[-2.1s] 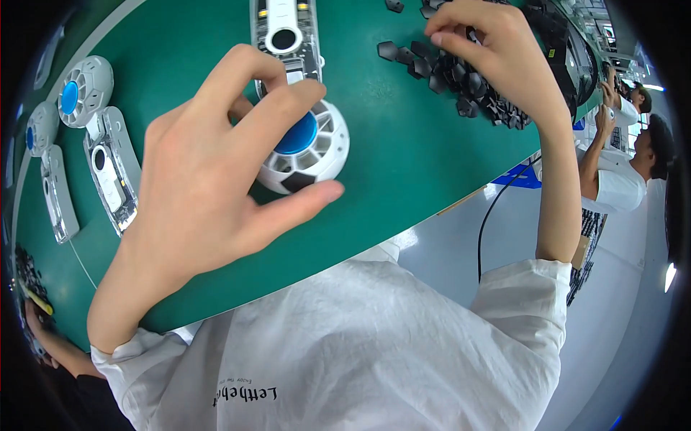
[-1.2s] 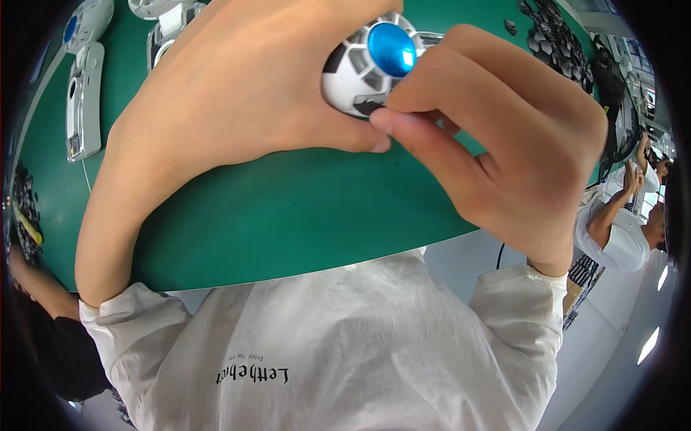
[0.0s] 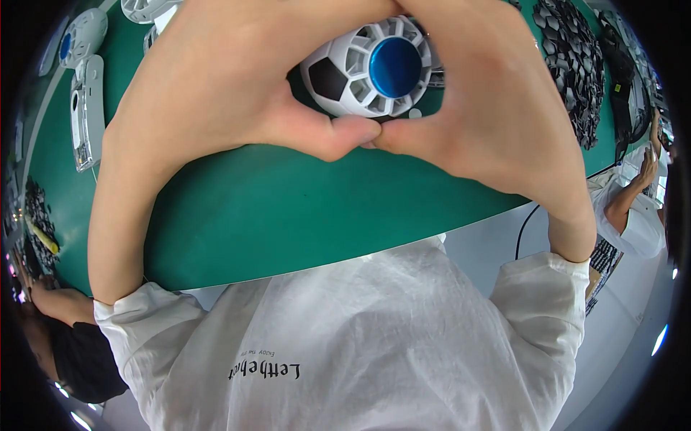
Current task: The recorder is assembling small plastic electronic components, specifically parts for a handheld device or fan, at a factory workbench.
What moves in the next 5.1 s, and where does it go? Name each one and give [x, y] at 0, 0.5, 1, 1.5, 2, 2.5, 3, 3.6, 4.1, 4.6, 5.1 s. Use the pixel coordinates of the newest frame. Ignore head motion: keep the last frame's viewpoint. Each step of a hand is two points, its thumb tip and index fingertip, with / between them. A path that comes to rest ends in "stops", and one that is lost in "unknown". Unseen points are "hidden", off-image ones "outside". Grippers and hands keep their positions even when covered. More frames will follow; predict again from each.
white handheld fan with blue cap: [389, 67] [351, 84] [377, 71] [412, 83] [451, 60] [406, 61] [365, 96] hidden hidden hidden hidden
white handheld fan with blue cap: hidden hidden hidden hidden hidden hidden hidden hidden [333, 83] [320, 132] [361, 104]
black pentagon plastic piece: hidden hidden hidden [481, 30] [429, 48] [383, 72] hidden hidden hidden hidden hidden
left hand: [318, 122]/[340, 18] [320, 141]/[341, 29] [341, 116]/[359, 16] [350, 78]/outside [393, 62]/outside [338, 76]/outside [328, 113]/[367, 34] [334, 96]/[388, 45] [324, 53]/outside [337, 126]/[333, 23] [358, 129]/[414, 37]
right hand: [353, 132]/[331, 62] [346, 135]/[311, 57] [497, 19]/[505, 18] [484, 49]/[487, 31] [456, 55]/[470, 38] [348, 80]/outside [367, 121]/[340, 13] unknown

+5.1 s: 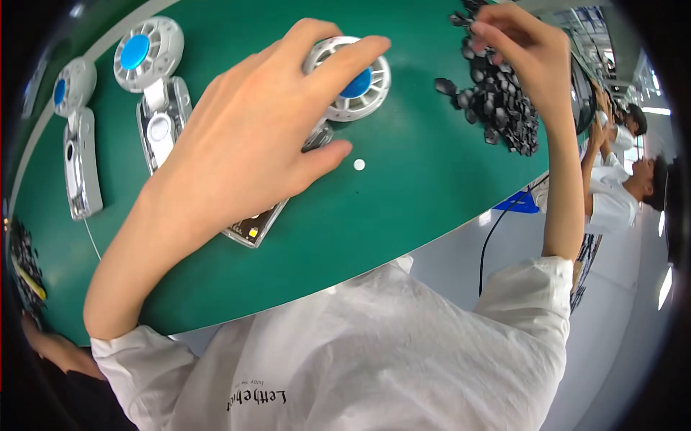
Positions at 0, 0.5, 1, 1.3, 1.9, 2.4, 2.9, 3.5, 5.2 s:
white handheld fan with blue cap: [324, 124] [348, 137] [354, 125] [321, 144] [406, 132] [381, 136] [406, 131] [403, 133] [384, 135]
black pentagon plastic piece: [473, 26] [381, 129] [386, 110] hidden hidden hidden hidden hidden hidden
black pentagon plastic piece: hidden hidden hidden hidden hidden hidden [417, 164] [402, 167] hidden
left hand: [324, 148]/[367, 57] [354, 158]/[390, 34] [377, 145]/[389, 13] [348, 124]/[363, 38] [370, 147]/[424, 80] [348, 148]/[431, 92] [387, 182]/[435, 97] [379, 172]/[411, 82] [379, 183]/[410, 101]
right hand: [480, 34]/[480, 32] [411, 133]/[404, 123] [396, 108]/[402, 64] [369, 114]/[387, 30] [464, 21]/[477, 25] [472, 120]/[475, 102] [427, 162]/[444, 124] [412, 175]/[426, 112] [435, 178]/[451, 161]

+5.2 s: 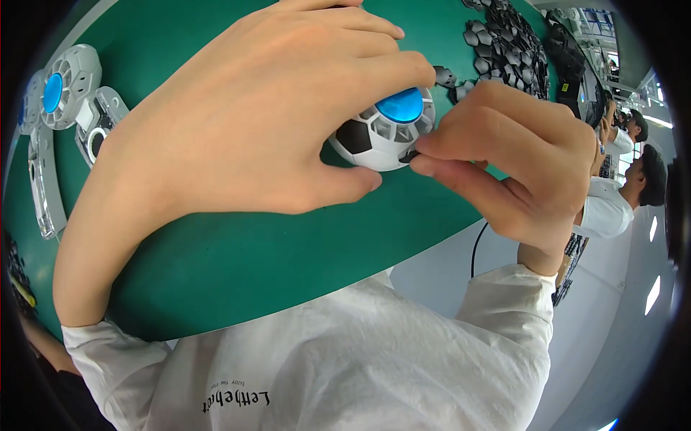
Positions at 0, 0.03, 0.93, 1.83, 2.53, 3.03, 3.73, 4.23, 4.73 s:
white handheld fan with blue cap: [378, 119] [380, 118] [349, 106] [321, 46] [364, 78] [322, 101] [400, 38] [350, 86] [335, 21]
black pentagon plastic piece: hidden hidden hidden [349, 105] [319, 154] hidden hidden hidden [368, 106]
left hand: [369, 178]/[413, 79] [371, 178]/[414, 79] [374, 168]/[375, 80] [322, 158]/[328, 43] [336, 156]/[336, 35] [288, 137]/[301, 27] [294, 123]/[312, 28] [313, 135]/[346, 59] [303, 146]/[340, 36]
right hand: [438, 175]/[461, 158] [437, 169]/[462, 152] [383, 137]/[406, 73] [386, 82]/[389, 69] [345, 129]/[353, 28] [309, 170]/[255, 16] [402, 94]/[399, 3] unknown

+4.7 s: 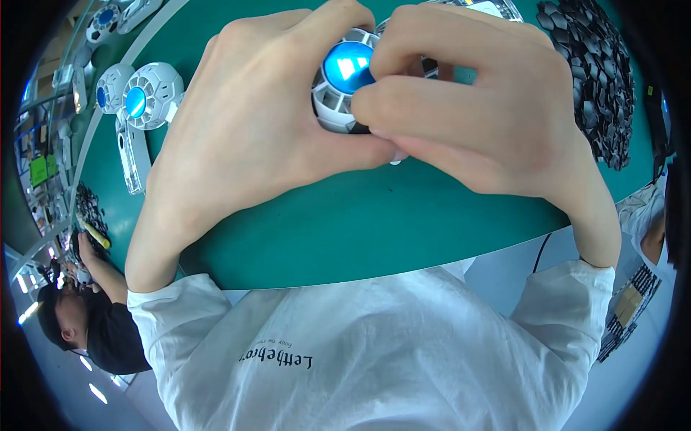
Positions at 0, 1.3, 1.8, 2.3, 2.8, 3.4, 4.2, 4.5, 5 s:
white handheld fan with blue cap: [362, 65] [383, 79] [392, 99] [360, 45] [343, 56] [368, 55] [379, 54] [381, 42] outside
white handheld fan with lit handle: hidden hidden hidden hidden hidden hidden [118, 20] [118, 20] outside
black pentagon plastic piece: [361, 128] [365, 144] hidden hidden hidden hidden hidden hidden hidden
black pentagon plastic piece: hidden hidden hidden hidden outside [347, 33] hidden hidden hidden
left hand: [369, 142]/[385, 60] [382, 147]/[371, 47] [385, 154]/[371, 70] [341, 78]/[318, 1] [306, 59]/outside [351, 54]/outside [369, 41]/outside [360, 22]/outside outside
right hand: [260, 135]/[205, 26] [345, 181]/[282, 72] [378, 153]/[347, 56] [532, 1]/outside outside [375, 18]/outside [346, 64]/outside [347, 60]/outside outside

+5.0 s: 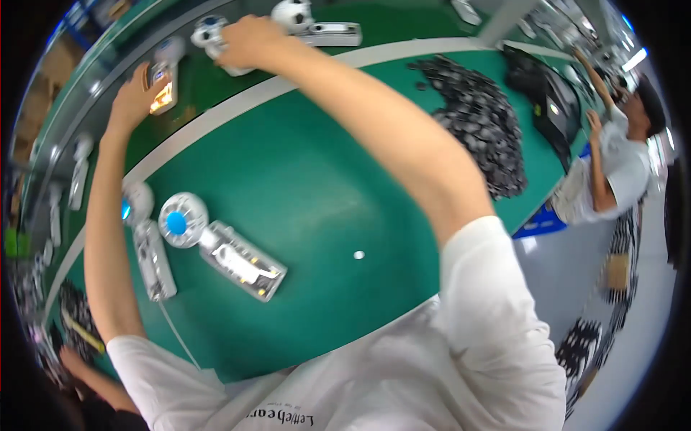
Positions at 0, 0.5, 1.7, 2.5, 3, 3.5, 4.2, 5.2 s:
white handheld fan with blue cap: [221, 45] [72, 178] stops
white handheld fan with lit handle: [164, 78] [186, 84] [299, 203] [307, 206] [312, 203] [298, 222] [289, 209] [292, 170]
black pentagon plastic piece: hidden hidden [423, 90] [360, 192] [328, 193] [328, 191] hidden hidden
left hand: [172, 79]/[154, 62] [187, 104]/[187, 70] [296, 255]/[284, 185] [290, 265]/[286, 187] [295, 266]/[290, 192] [318, 202]/[331, 105] [309, 190]/[318, 134] [319, 192]/[345, 130]
right hand: [229, 64]/[237, 41] [431, 93]/[433, 86] [430, 94]/[427, 91] [369, 197]/[359, 188] [342, 194]/[335, 184] [344, 186]/[339, 135] [387, 107]/[396, 88] [394, 148]/[398, 137]

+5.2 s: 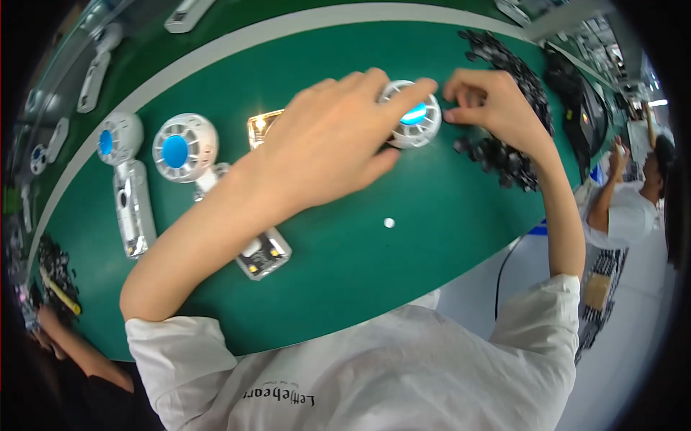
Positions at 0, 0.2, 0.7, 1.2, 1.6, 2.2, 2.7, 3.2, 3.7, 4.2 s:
white handheld fan with lit handle: [394, 116] [402, 119] [403, 119] [416, 122] [432, 118] [420, 116] [409, 130] [396, 141] [415, 143] [425, 156]
black pentagon plastic piece: hidden [450, 116] [457, 144] [446, 152] [455, 144] hidden hidden hidden hidden hidden
black pentagon plastic piece: hidden hidden hidden hidden hidden hidden hidden hidden [485, 175] [466, 179]
left hand: [386, 148]/[433, 90] [384, 151]/[438, 93] [372, 147]/[430, 86] [393, 154]/[450, 88] [424, 161]/[452, 86] [439, 160]/[406, 95] [410, 161]/[409, 100] [408, 201]/[452, 128] [420, 194]/[441, 119] [397, 192]/[401, 123]
right hand: [460, 120]/[466, 110] [455, 123]/[458, 112] [462, 152]/[468, 145] [461, 151]/[466, 143] [471, 139]/[473, 105] [441, 158]/[448, 102] [483, 74]/[482, 54] [501, 68]/[505, 64] [500, 177]/[515, 173] [481, 174]/[484, 161]

